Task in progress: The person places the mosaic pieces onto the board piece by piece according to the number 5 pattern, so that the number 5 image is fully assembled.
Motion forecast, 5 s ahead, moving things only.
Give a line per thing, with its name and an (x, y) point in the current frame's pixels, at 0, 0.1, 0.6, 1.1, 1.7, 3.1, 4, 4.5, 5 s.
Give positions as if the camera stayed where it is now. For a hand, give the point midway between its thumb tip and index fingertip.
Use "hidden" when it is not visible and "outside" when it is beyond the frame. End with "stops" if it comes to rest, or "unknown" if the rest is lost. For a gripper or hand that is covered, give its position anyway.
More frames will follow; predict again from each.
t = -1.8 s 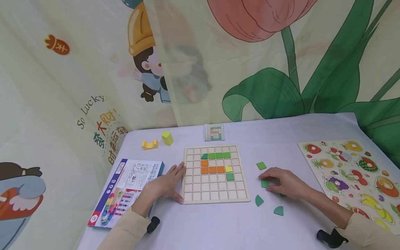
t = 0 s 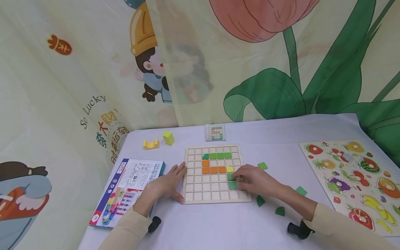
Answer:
green square tile: (284, 194) (284, 194) (284, 194) (284, 193) (284, 193) (224, 195) stops
green quarter-circle tile: (260, 201) (260, 201) (260, 201) (260, 201) (260, 201) (260, 201) (260, 201) (261, 200) (265, 192)
right hand: (234, 183) (240, 179) (271, 183) (282, 194) (282, 193) (222, 197) (243, 190) (257, 200) (259, 187)

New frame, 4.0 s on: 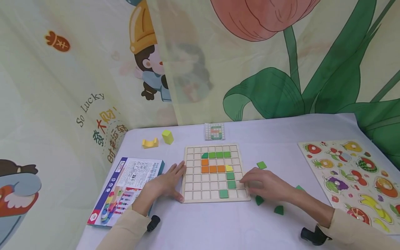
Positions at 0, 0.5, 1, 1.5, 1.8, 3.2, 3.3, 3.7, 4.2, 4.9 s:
green quarter-circle tile: (259, 200) (260, 199) (264, 191) (262, 191) (261, 191) (232, 193) stops
right hand: (243, 189) (256, 199) (258, 186) (258, 190) (257, 190) (228, 194) (228, 195) (233, 189) (273, 170) (296, 188)

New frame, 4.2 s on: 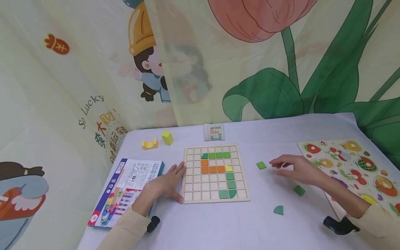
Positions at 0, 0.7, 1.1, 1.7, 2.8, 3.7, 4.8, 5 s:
green square tile: (299, 190) (298, 189) (299, 187) (259, 180) (215, 194) stops
green quarter-circle tile: (279, 210) (279, 210) (279, 210) (279, 210) (279, 210) (279, 210) (272, 194) (266, 192)
right hand: (272, 170) (296, 188) (294, 188) (255, 180) (210, 196) (265, 200) (266, 196) (261, 195)

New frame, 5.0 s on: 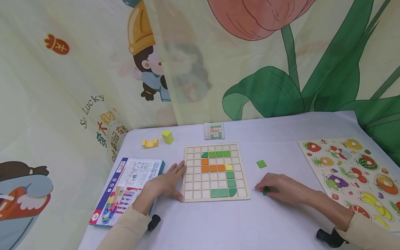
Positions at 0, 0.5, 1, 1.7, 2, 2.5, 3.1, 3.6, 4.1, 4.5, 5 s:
green quarter-circle tile: (266, 190) (264, 189) (260, 186) (212, 185) (206, 192) stops
lime green square tile: (261, 164) (261, 164) (261, 164) (261, 164) (261, 164) (261, 164) (261, 164) (261, 164) (261, 163) (261, 164) (243, 163)
right hand: (261, 194) (258, 190) (255, 188) (208, 186) (201, 193) (200, 193) (201, 193) (229, 171) (259, 164) (260, 164) (241, 163)

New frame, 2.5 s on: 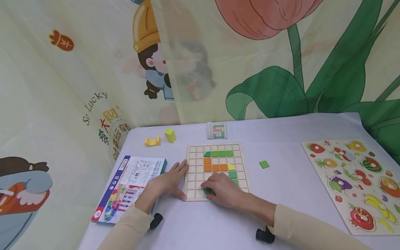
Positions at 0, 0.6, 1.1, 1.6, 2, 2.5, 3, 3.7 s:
lime green square tile: (264, 164) (264, 164) (264, 164) (264, 164) (264, 164) (246, 163) (213, 178) (208, 184)
right hand: (203, 193) (204, 193) (232, 170) (262, 164) (263, 165) (244, 163) (209, 178) (204, 185)

